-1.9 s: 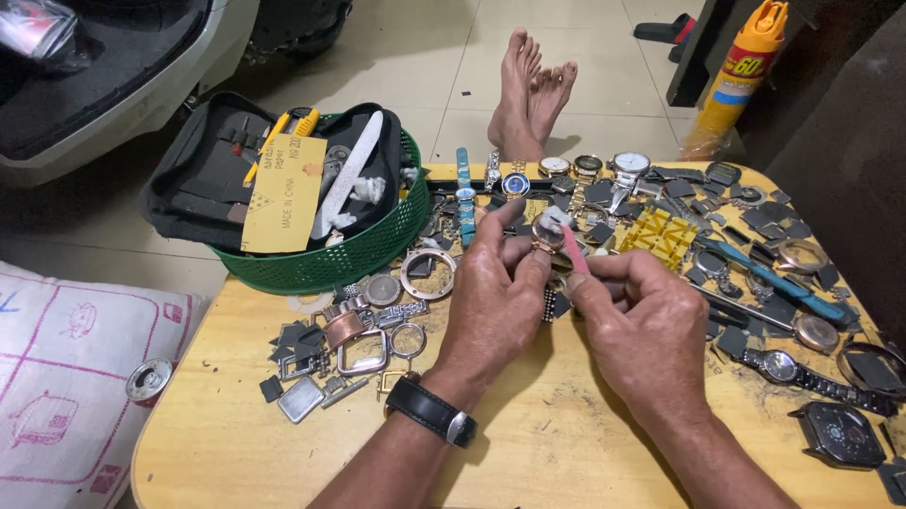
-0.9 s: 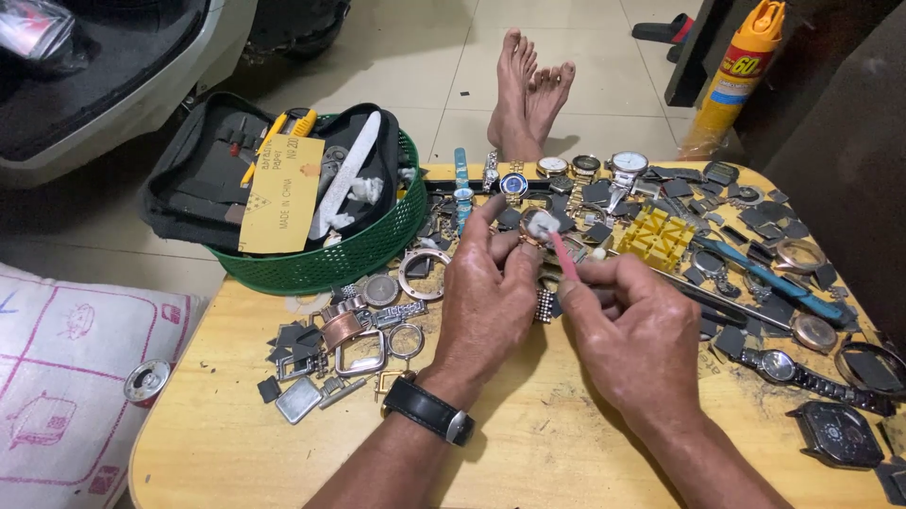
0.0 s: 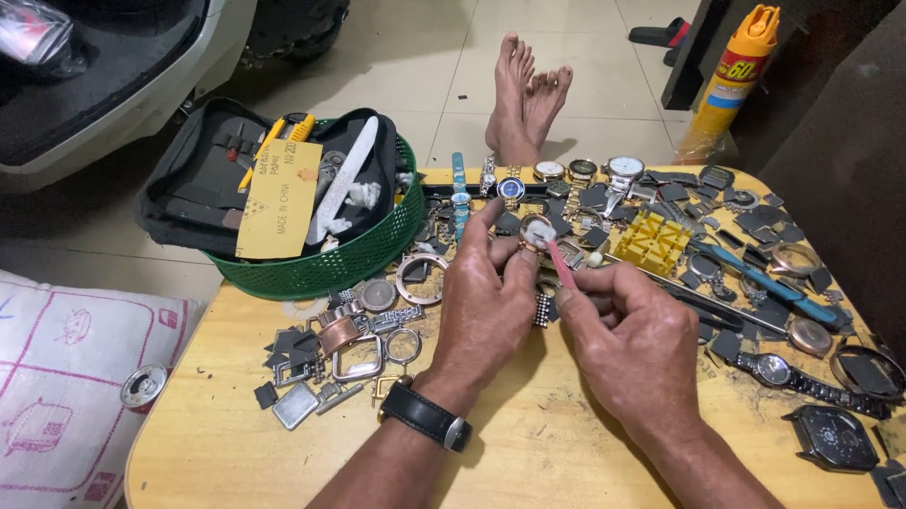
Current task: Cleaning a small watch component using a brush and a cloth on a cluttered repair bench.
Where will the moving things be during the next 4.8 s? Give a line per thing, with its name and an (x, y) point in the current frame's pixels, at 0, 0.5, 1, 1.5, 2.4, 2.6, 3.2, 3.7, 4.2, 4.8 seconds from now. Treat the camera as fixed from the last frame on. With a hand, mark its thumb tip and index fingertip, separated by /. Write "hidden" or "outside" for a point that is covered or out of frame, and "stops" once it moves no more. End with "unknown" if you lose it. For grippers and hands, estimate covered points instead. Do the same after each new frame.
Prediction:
left hand: (525, 260)/(496, 197) (530, 256)/(499, 195) (531, 265)/(503, 197) (530, 260)/(530, 224) (528, 259)/(522, 214) (520, 238)/(520, 225) (522, 250)/(521, 218) (527, 255)/(526, 227) (524, 253)/(521, 219) (524, 240)/(529, 209)
right hand: (568, 299)/(572, 293) (567, 299)/(571, 291) (573, 289)/(583, 275) (577, 289)/(583, 278) (568, 293)/(573, 286) (561, 302)/(566, 290) (562, 300)/(564, 290) (568, 286)/(577, 278) (563, 295)/(567, 288) (553, 298)/(556, 289)

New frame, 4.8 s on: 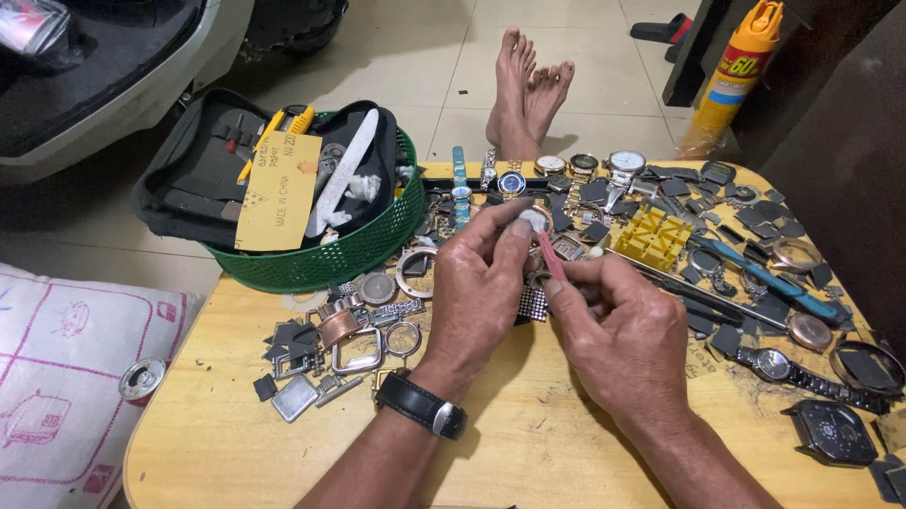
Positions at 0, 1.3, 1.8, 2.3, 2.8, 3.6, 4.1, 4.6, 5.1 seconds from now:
pink tweezers: (551, 257) (551, 259) (568, 245) (561, 252) (559, 256) (562, 254) (565, 252) (581, 249) (563, 255)
small white cotton wad: (532, 221) (533, 227) (550, 213) (542, 221) (538, 225) (541, 223) (547, 221) (563, 217) (544, 224)
left hand: (526, 233)/(532, 202) (529, 247)/(532, 208) (533, 267)/(514, 199) (531, 259)/(528, 214) (529, 259)/(524, 210) (531, 254)/(525, 208) (535, 259)/(531, 214) stops
right hand: (555, 292)/(558, 283) (556, 294)/(561, 289) (571, 281)/(579, 268) (566, 287)/(570, 280) (566, 289)/(570, 283) (567, 288)/(571, 280) (571, 288)/(575, 279) (579, 287)/(589, 272) (571, 291)/(573, 286)

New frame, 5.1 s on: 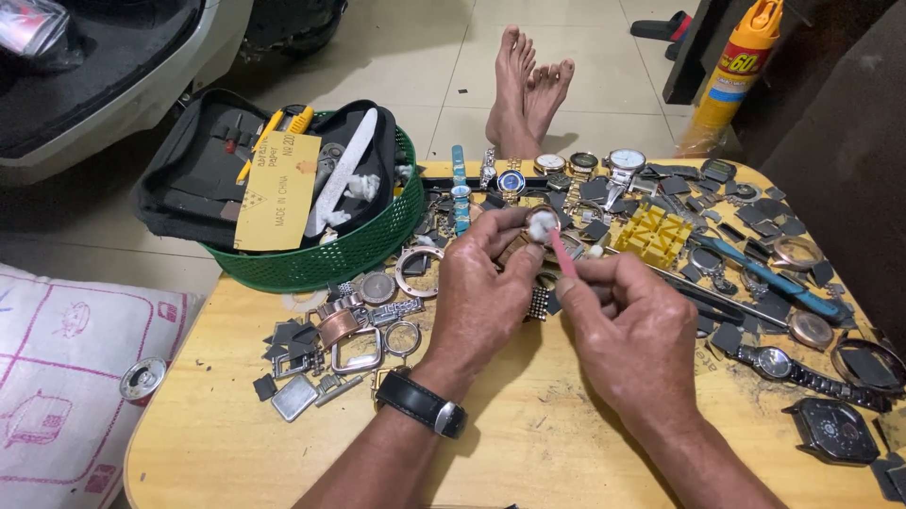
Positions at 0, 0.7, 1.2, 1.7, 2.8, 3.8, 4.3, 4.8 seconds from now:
pink tweezers: (562, 254) (560, 253) (580, 242) (563, 256) (576, 245) (567, 244) (566, 243) (574, 244)
small white cotton wad: (542, 223) (540, 222) (563, 211) (542, 225) (558, 211) (547, 211) (547, 211) (555, 212)
right hand: (569, 291)/(572, 285) (564, 288)/(569, 279) (580, 279)/(588, 266) (569, 290)/(573, 284) (576, 282)/(585, 269) (571, 276)/(577, 267) (567, 277)/(572, 267) (577, 279)/(584, 269)

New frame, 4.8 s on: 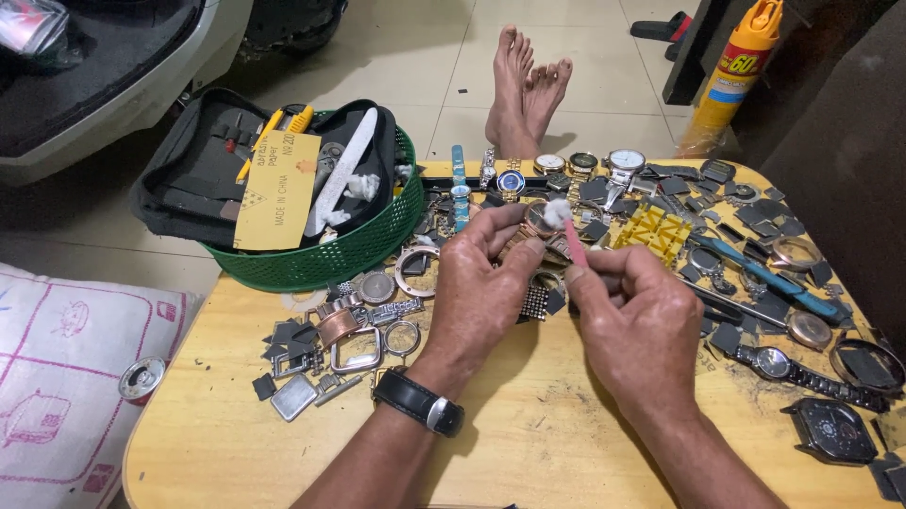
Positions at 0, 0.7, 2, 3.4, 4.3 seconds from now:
pink tweezers: (575, 245) (569, 243) (577, 245) (566, 243) (556, 250)
small white cotton wad: (556, 212) (552, 211) (560, 212) (547, 213) (538, 219)
right hand: (578, 279)/(585, 269) (573, 275)/(578, 269) (579, 277)/(586, 270) (572, 275)/(576, 268) (563, 283)/(566, 274)

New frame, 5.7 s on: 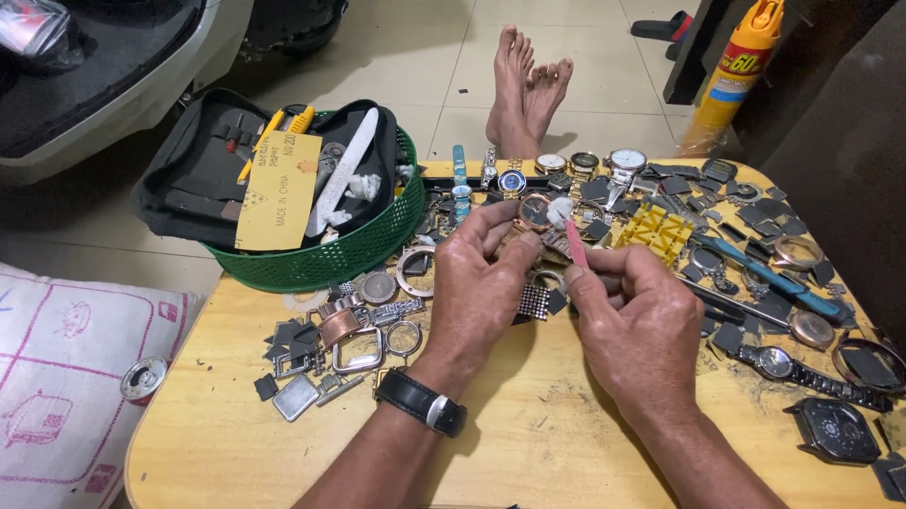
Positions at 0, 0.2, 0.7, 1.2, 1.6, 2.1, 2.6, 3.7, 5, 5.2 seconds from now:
pink tweezers: (576, 245) (560, 252) (566, 241) (559, 255) (564, 250) (559, 251) (567, 241) (559, 247) (556, 253) (553, 254)
small white cotton wad: (559, 211) (543, 220) (547, 210) (540, 224) (546, 217) (540, 218) (548, 209) (542, 217) stops
left hand: (529, 246)/(514, 203) (532, 240)/(514, 202) (534, 254)/(523, 209) (525, 247)/(509, 204) (532, 247)/(526, 215) (534, 255)/(522, 209) (534, 264)/(524, 213) (537, 255)/(528, 213) (536, 231)/(534, 200) (530, 225)/(534, 206)
right hand: (574, 278)/(584, 265) (568, 282)/(573, 275) (570, 271)/(575, 261) (567, 284)/(572, 277) (571, 278)/(578, 272) (565, 278)/(568, 269) (572, 268)/(579, 264) (567, 275)/(570, 268) (561, 285)/(563, 275) (558, 288)/(564, 275)

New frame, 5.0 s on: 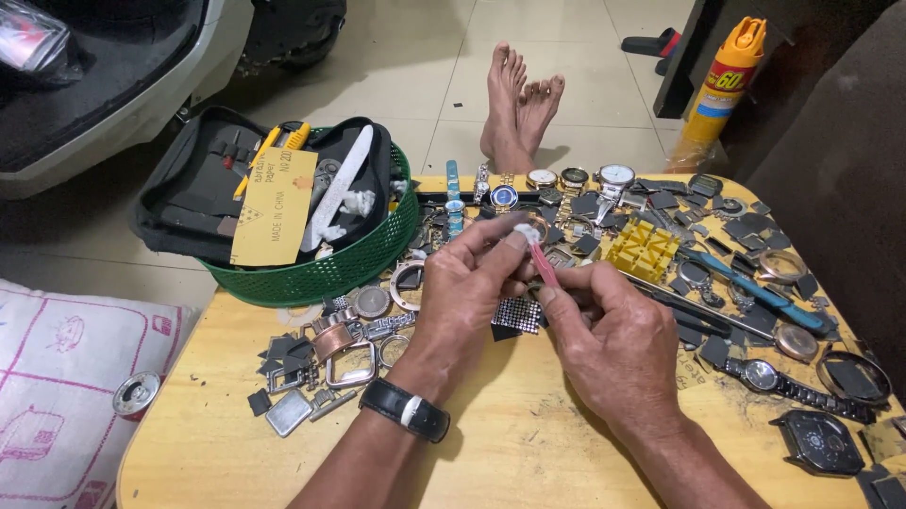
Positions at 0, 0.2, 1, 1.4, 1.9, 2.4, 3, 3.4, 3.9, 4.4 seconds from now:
rose-gold watch case with metal band: (529, 229) (527, 231) (512, 239) (513, 236) (524, 239) (530, 240) (532, 241) (535, 243) (535, 237) (512, 233)
small white cotton wad: (527, 235) (525, 234) (513, 231) (514, 236) (528, 230) (536, 223) (542, 225) (539, 223) (516, 236) (526, 236)
left hand: (525, 246)/(523, 215) (520, 240)/(524, 221) (502, 231)/(511, 224) (483, 220)/(516, 230) (508, 264)/(486, 201) (509, 263)/(495, 202) (514, 262)/(496, 203) (512, 272)/(501, 209) (516, 261)/(495, 207) (503, 254)/(482, 218)
right hand: (551, 298)/(553, 289) (548, 301)/(553, 289) (549, 298)/(555, 285) (549, 298)/(553, 285) (558, 292)/(563, 285) (562, 287)/(567, 277) (568, 288)/(573, 279) (566, 286)/(570, 281) (550, 298)/(553, 292) (559, 298)/(562, 289)

